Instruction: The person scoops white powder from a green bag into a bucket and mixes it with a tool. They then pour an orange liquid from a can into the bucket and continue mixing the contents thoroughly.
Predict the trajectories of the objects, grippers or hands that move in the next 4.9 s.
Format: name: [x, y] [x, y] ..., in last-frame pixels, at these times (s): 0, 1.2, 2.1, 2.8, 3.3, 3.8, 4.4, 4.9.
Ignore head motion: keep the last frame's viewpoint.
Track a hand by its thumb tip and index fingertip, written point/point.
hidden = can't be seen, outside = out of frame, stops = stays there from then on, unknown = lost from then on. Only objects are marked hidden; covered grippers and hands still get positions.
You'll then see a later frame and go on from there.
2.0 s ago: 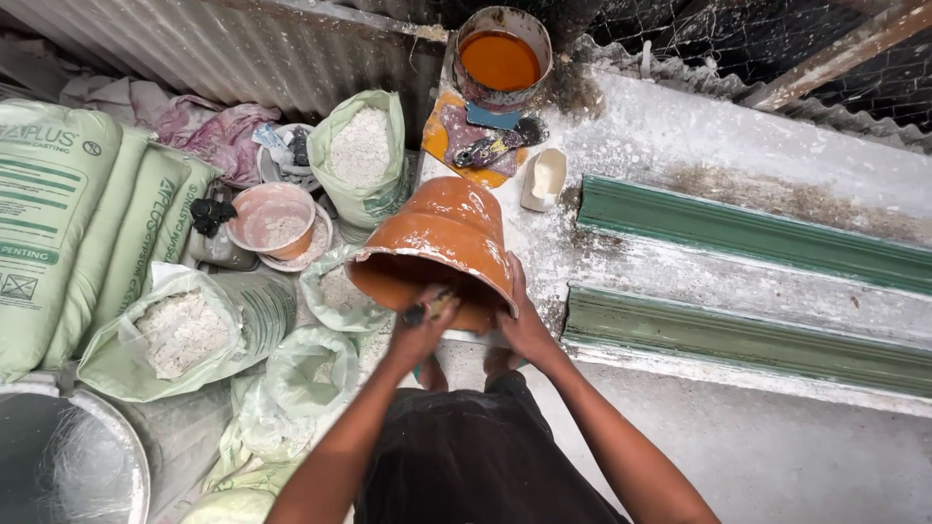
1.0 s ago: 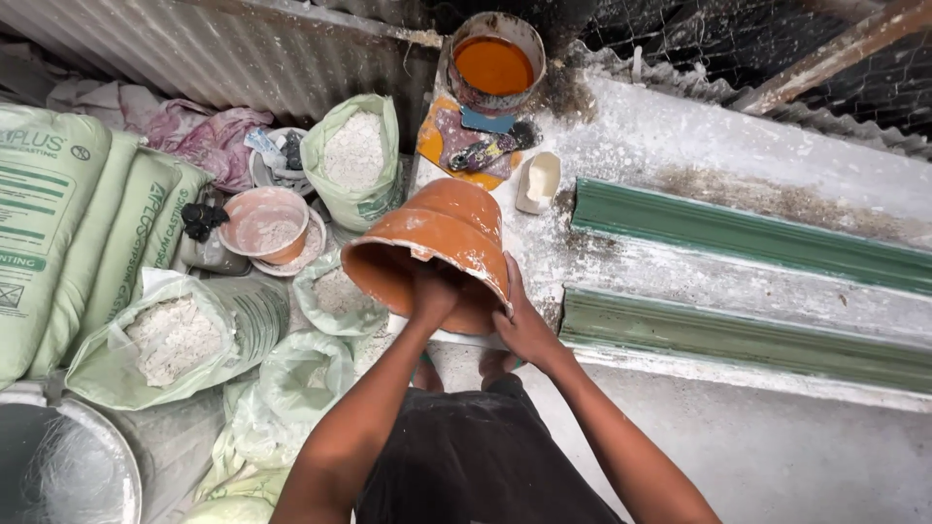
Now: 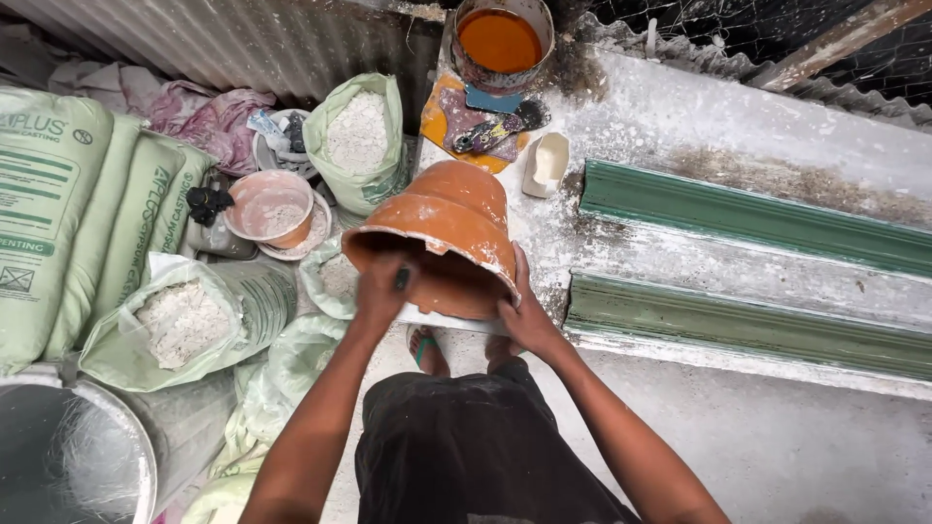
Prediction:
orange plastic pot: [437, 242] [466, 245] [457, 249] [456, 244] [454, 244] [448, 242] stops
wooden paintbrush with black-tipped handle: [403, 275] [458, 260] [408, 280] [462, 268] [450, 273] [455, 295] [457, 305] [430, 295]
left hand: [423, 282]/[423, 285] [457, 271]/[440, 271] [413, 283]/[424, 268] [462, 264]/[459, 269] [463, 269]/[450, 269] [453, 284]/[452, 290] [474, 303]/[471, 282] [452, 295]/[448, 278]
right hand: [502, 305]/[515, 242] [522, 306]/[535, 238] [491, 314]/[528, 266] [516, 305]/[526, 233] [514, 308]/[531, 241] [507, 305]/[525, 240] [505, 306]/[522, 246] [499, 317]/[518, 253]

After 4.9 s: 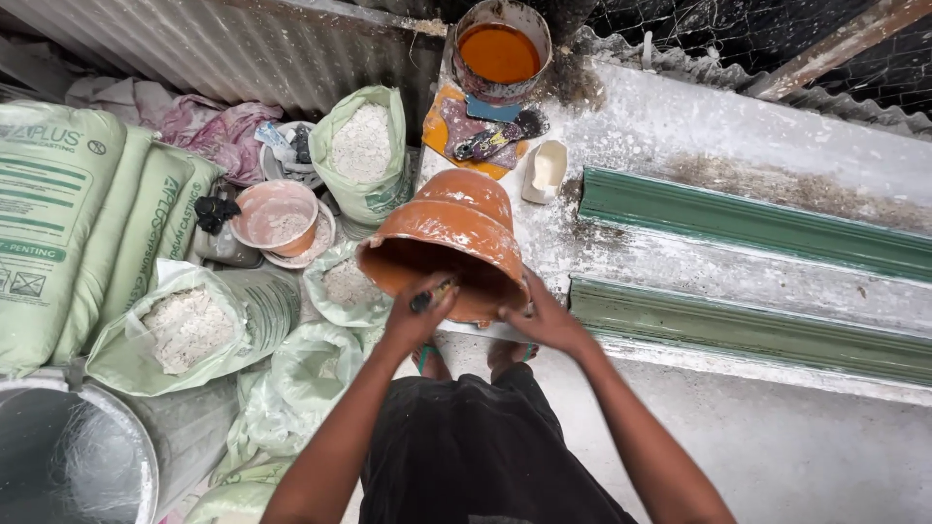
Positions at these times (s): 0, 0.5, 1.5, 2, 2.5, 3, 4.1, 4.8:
orange plastic pot: [447, 246] [437, 251] [445, 243] [445, 249] [465, 256] [484, 242] stops
wooden paintbrush with black-tipped handle: [434, 294] [433, 292] [432, 288] [446, 306] [415, 292] [479, 205] [470, 221] [492, 268]
left hand: [456, 295]/[452, 278] [464, 273]/[456, 259] [462, 292]/[446, 264] [489, 308]/[467, 285] [422, 274]/[421, 245] [499, 212]/[493, 199] [519, 252]/[512, 254] [484, 255]/[483, 256]
right hand: [501, 316]/[521, 254] [494, 322]/[510, 247] [500, 308]/[520, 250] [500, 317]/[521, 255] [530, 296]/[539, 236] [515, 189]/[509, 161] [495, 184]/[485, 176] [483, 186]/[475, 176]

